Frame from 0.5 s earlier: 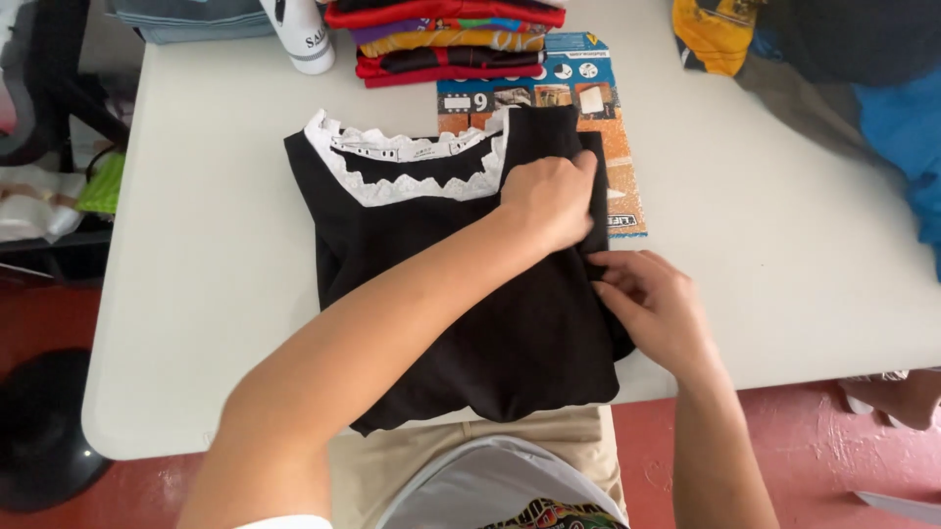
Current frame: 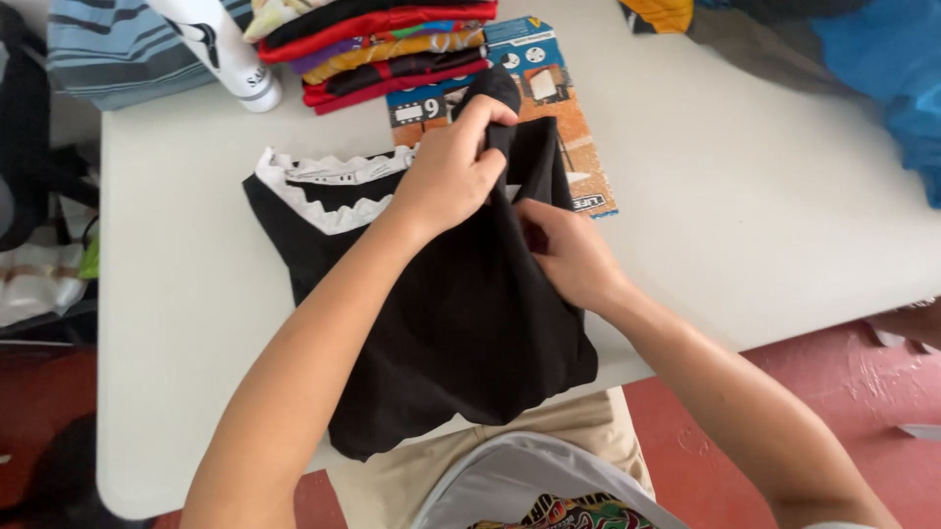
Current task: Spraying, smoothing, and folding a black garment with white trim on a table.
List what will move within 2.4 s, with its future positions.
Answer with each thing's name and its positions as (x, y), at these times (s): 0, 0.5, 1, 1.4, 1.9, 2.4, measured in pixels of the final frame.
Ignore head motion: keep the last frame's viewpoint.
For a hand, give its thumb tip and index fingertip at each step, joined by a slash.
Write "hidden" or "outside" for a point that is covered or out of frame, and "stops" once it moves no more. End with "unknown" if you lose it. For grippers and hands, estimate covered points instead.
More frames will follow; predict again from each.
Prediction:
left hand: (491, 157)/(513, 121) (497, 166)/(516, 135) (503, 163)/(523, 134) (495, 159)/(509, 126) (527, 158)/(519, 125) (429, 318)/(375, 257)
right hand: (510, 253)/(505, 227) (549, 318)/(549, 311) (536, 151)/(536, 129) (530, 118)/(522, 106) (544, 116)/(528, 78) (509, 234)/(500, 178)

